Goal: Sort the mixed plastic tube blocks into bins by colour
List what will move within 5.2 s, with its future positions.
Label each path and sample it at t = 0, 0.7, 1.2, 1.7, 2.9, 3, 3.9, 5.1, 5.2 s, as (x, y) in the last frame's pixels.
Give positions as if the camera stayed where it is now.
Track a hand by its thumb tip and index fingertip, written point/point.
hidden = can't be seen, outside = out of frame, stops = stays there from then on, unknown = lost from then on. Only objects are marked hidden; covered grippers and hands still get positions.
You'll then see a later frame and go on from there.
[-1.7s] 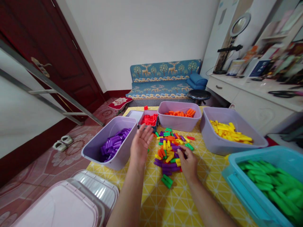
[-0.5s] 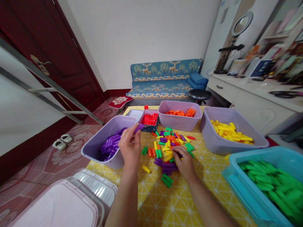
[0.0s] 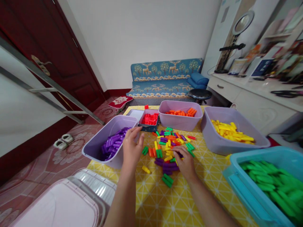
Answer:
left hand: (143, 134)/(143, 129) (177, 159)/(173, 144) (168, 151)/(170, 148) (169, 151)/(171, 149) (166, 150)/(167, 148) (164, 148)/(164, 145) (169, 151)/(171, 149) (168, 154)/(170, 145) (168, 154)/(171, 144)
right hand: (175, 152)/(172, 151) (178, 151)/(176, 143) (174, 153)/(171, 149) (173, 155)/(170, 149) (177, 150)/(176, 146) (177, 149)/(176, 146) (184, 148)/(185, 143) (174, 153)/(171, 143) (173, 154)/(171, 143)

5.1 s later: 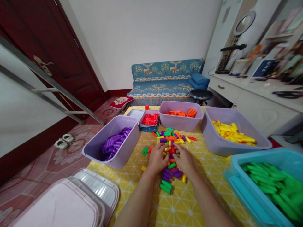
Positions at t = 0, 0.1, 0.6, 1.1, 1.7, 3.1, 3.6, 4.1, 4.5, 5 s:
red tube block: (171, 149) (169, 151) (171, 150) (166, 146) hidden hidden hidden hidden hidden hidden
green tube block: hidden hidden hidden hidden hidden hidden (171, 149) (171, 151) (185, 144) (262, 152)
left hand: (168, 155)/(170, 146) (168, 155)/(171, 145) (170, 151)/(174, 148) (166, 148)/(168, 143) (155, 127)/(153, 122) (170, 143)/(173, 139) (168, 151)/(172, 146) (169, 153)/(171, 150) stops
right hand: (175, 154)/(172, 144) (174, 155)/(171, 144) (173, 153)/(171, 145) (175, 150)/(173, 147) (175, 150)/(173, 148) (180, 149)/(177, 148) (179, 149)/(176, 148) (173, 153)/(171, 148) (185, 148)/(187, 145) (261, 157)/(243, 151)

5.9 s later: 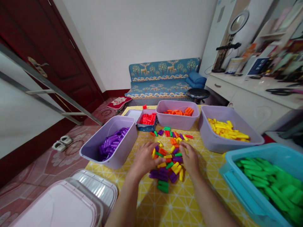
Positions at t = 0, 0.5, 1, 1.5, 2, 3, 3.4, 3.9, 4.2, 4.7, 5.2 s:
yellow tube block: hidden hidden (176, 147) (177, 149) (208, 131) hidden hidden hidden hidden hidden hidden
yellow tube block: hidden hidden hidden hidden (183, 157) (182, 157) (179, 153) (177, 147) (179, 145) (185, 144) (179, 143)
green double tube block: (163, 186) (182, 180) stops
left hand: (163, 159)/(160, 146) (182, 172)/(174, 148) (177, 157)/(175, 146) (169, 149)/(173, 148) (170, 149)/(173, 148) (170, 149)/(174, 148) (171, 150)/(173, 147) (175, 152)/(174, 147) (176, 152)/(175, 147) (173, 149)/(173, 148) (175, 151)/(175, 145)
right hand: (181, 147)/(181, 143) (178, 148)/(177, 142) (178, 152)/(178, 143) (175, 149)/(173, 145) (207, 129)/(205, 129) (179, 160)/(179, 149) (178, 151)/(179, 145) (179, 146)/(179, 143) (182, 145)/(182, 141) (187, 145)/(188, 142) (183, 146)/(183, 142)

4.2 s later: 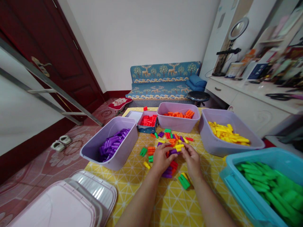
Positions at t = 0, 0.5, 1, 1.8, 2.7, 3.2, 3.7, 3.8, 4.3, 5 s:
yellow tube block: (179, 148) (186, 146) (180, 145) (194, 132) hidden hidden hidden hidden hidden hidden
orange tube block: hidden hidden hidden (172, 141) (172, 142) (175, 146) (173, 148) (173, 148) (171, 147) (170, 148)
left hand: (177, 155)/(175, 149) (173, 151)/(173, 150) (176, 153)/(175, 147) (171, 149)/(172, 152) (171, 149)/(173, 151) (169, 149)/(172, 149) (174, 152)/(175, 145) (175, 152)/(175, 144) (169, 148)/(172, 144) (166, 147)/(170, 145)
right hand: (183, 148)/(182, 144) (188, 147)/(189, 144) (184, 149)/(184, 145) (195, 137)/(196, 137) (169, 141)/(170, 134) (173, 146)/(173, 144) (175, 153)/(173, 144) (176, 152)/(174, 144) (174, 152)/(173, 146) (176, 150)/(173, 149)

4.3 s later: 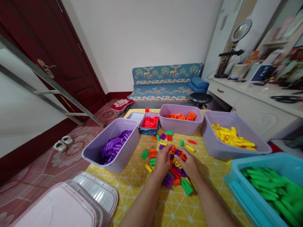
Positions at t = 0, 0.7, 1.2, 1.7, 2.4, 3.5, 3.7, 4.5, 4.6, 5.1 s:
yellow tube block: hidden hidden hidden hidden hidden hidden hidden hidden (183, 161) (180, 152)
left hand: (171, 151)/(174, 146) (168, 150)/(172, 147) (170, 151)/(172, 148) (172, 153)/(172, 149) (165, 150)/(168, 148) (172, 156)/(174, 152) (172, 154)/(173, 155) (169, 150)/(169, 157) (169, 150)/(170, 157) (177, 156)/(176, 148)
right hand: (176, 155)/(175, 148) (178, 153)/(176, 152) (175, 154)/(174, 150) (177, 152)/(176, 149) (186, 131)/(185, 127) (176, 155)/(173, 150) (176, 155)/(174, 149) unknown

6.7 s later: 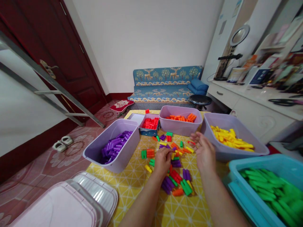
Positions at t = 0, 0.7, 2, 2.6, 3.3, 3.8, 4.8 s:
green tube block: (169, 134) (167, 134) (168, 149) (174, 151) hidden hidden hidden
left hand: (171, 153)/(175, 152) (167, 152)/(171, 151) (164, 151)/(167, 144) (169, 150)/(171, 148) (168, 150)/(171, 149) (160, 151)/(162, 150) (167, 141)/(171, 138)
right hand: (200, 136)/(197, 134) (168, 139)/(167, 134) (168, 147)/(166, 146) (176, 154)/(176, 151) (270, 163)/(256, 144) (183, 149)/(184, 144) (177, 151)/(174, 149)

